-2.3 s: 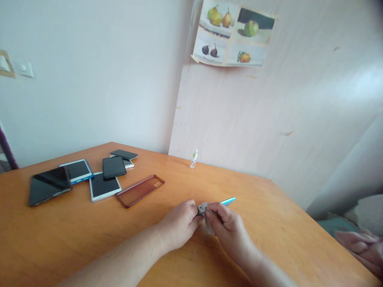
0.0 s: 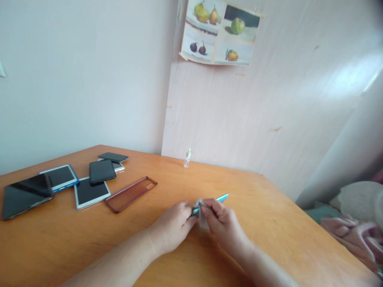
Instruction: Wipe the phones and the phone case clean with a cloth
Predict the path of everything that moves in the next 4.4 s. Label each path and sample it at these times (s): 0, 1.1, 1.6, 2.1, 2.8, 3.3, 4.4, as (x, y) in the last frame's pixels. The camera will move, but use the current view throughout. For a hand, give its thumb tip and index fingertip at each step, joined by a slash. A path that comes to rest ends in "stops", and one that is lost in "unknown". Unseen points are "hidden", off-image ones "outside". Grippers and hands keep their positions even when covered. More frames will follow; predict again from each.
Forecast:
turquoise smartphone: (211, 204) (205, 206) (207, 207) (203, 206) (199, 202) stops
small grey cleaning cloth: (202, 214) (207, 208) (223, 194) (212, 194) (205, 199) (196, 205) (203, 204)
left hand: (197, 216)/(197, 222) (197, 216)/(195, 223) (195, 214)/(192, 217) (195, 212)/(192, 216) (194, 208)/(190, 212) stops
right hand: (204, 208)/(199, 211) (209, 203)/(204, 204) (227, 195)/(224, 194) (214, 203)/(208, 196) (207, 218)/(201, 197) (202, 221)/(193, 202) (206, 218)/(196, 204)

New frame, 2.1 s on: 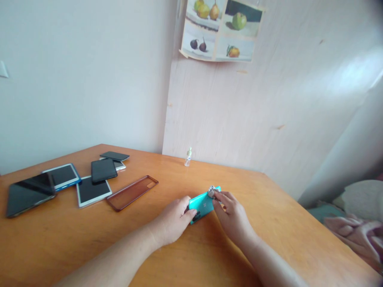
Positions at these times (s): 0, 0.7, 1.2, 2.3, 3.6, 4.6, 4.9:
turquoise smartphone: (203, 205) (200, 201) (202, 199) (200, 198) (206, 205) (199, 204) (200, 196)
small grey cleaning cloth: (212, 193) (205, 198) (196, 204) (203, 203) (219, 194) (218, 202) (220, 198)
left hand: (196, 210)/(193, 215) (195, 207)/(191, 210) (195, 206)/(193, 208) (194, 208)/(192, 210) (195, 214)/(195, 218) (187, 194)/(186, 195) (185, 188)/(185, 190)
right hand: (215, 202)/(208, 195) (208, 216)/(202, 196) (203, 220)/(194, 201) (206, 217)/(197, 203) (218, 206)/(214, 188) (218, 199)/(218, 205) (220, 193)/(217, 199)

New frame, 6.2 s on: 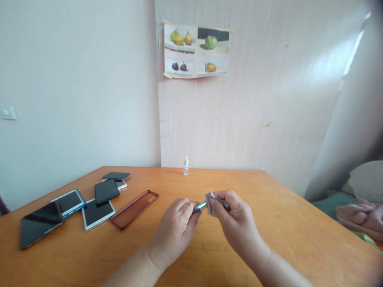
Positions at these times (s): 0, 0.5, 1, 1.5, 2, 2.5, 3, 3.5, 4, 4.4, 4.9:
turquoise smartphone: (202, 206) (205, 208) (207, 209) (207, 210) (199, 214) (197, 213) (203, 207) (208, 209) stops
small grey cleaning cloth: (210, 203) (215, 199) (217, 198) (216, 199) (201, 210) (211, 204) (222, 194) (224, 193) (228, 195) (224, 197) (225, 195)
left hand: (199, 213)/(201, 215) (200, 215)/(203, 214) (200, 216)/(202, 214) (199, 217)/(201, 215) (198, 216)/(196, 216) (190, 212)/(192, 205) (189, 213)/(187, 216) (193, 217)/(194, 221) stops
right hand: (212, 202)/(210, 204) (215, 198)/(214, 204) (217, 197)/(217, 203) (216, 199)/(216, 204) (206, 218)/(196, 210) (210, 210)/(210, 212) (223, 198)/(221, 198) (225, 191)/(226, 193) (230, 195)/(228, 193) (224, 197)/(224, 197) (225, 195)/(225, 194)

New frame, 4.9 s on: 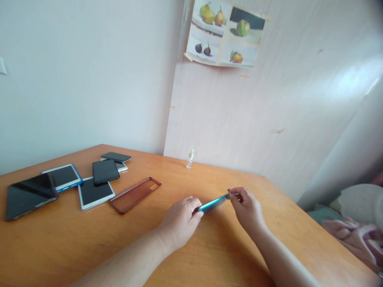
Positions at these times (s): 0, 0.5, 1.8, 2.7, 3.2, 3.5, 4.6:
turquoise smartphone: (213, 204) (212, 205) (217, 202) (208, 210) (208, 208) (207, 207) (206, 204)
small grey cleaning cloth: (230, 194) (224, 194) (201, 197) (217, 200) (215, 191) (210, 194) (222, 197)
right hand: (231, 194)/(230, 193) (227, 196)/(223, 193) (208, 220)/(198, 202) (220, 199)/(217, 198) (219, 206)/(211, 193) (215, 210)/(206, 196) (217, 211)/(215, 196)

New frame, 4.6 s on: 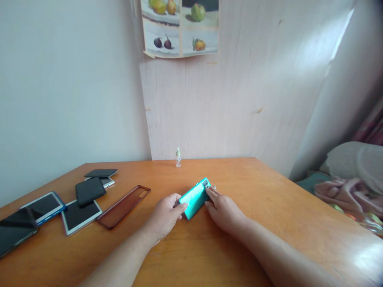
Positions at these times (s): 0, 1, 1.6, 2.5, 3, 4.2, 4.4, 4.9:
small grey cleaning cloth: (211, 189) (203, 184) (190, 197) (194, 198) (189, 201) (182, 200) (190, 200) (193, 194)
left hand: (189, 204)/(187, 207) (190, 207)/(188, 209) (190, 205)/(187, 208) (183, 198)/(182, 202) (183, 198)/(184, 203) (191, 209)/(190, 205) stops
right hand: (207, 204)/(204, 189) (203, 203)/(196, 189) (197, 218)/(186, 200) (199, 217)/(189, 199) (196, 221)/(186, 202) (189, 224)/(180, 204) (195, 210)/(189, 194) (194, 211)/(191, 192)

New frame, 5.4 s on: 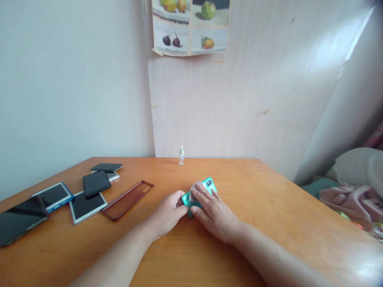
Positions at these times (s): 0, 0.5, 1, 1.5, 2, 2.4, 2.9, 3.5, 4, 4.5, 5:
turquoise smartphone: (199, 196) (202, 197) (200, 193) (193, 190) (198, 193) (201, 192) (199, 197) (201, 204) (199, 207) (191, 215) (191, 215)
small grey cleaning cloth: (194, 193) (195, 192) (193, 198) (189, 206) (191, 200) (188, 199) (216, 184) (222, 186) (221, 188) (199, 201) (193, 202)
left hand: (191, 208)/(191, 204) (191, 209)/(192, 205) (190, 207)/(190, 203) (186, 202)/(186, 199) (189, 207)/(192, 203) (192, 206)/(195, 203) (187, 206)/(192, 206) (185, 217)/(192, 212) (183, 217)/(194, 211) (196, 206)/(195, 206) (191, 200)/(195, 206)
right hand: (194, 211)/(191, 190) (193, 213)/(190, 191) (192, 217)/(190, 195) (194, 223)/(185, 203) (195, 217)/(188, 198) (195, 217)/(184, 199) (215, 188)/(211, 183) (222, 184)/(221, 181) (221, 186)/(220, 185) (203, 198)/(197, 201) (198, 208)/(194, 199)

